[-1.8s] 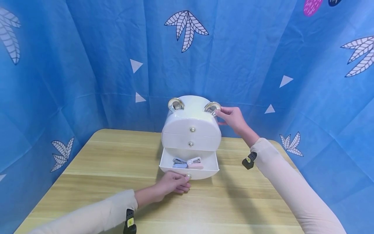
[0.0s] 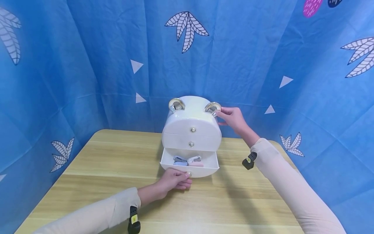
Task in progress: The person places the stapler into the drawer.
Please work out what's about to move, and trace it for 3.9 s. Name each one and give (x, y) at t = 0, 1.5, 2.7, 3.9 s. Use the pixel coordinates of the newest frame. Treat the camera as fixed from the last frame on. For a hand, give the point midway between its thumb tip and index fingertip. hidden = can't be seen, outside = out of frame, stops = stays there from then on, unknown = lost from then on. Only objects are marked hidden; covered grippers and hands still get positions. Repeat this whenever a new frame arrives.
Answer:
white drawer with gold knob: (189, 166) (189, 157) (190, 154) (190, 154)
left hand: (188, 177) (188, 164) (188, 158) (187, 159)

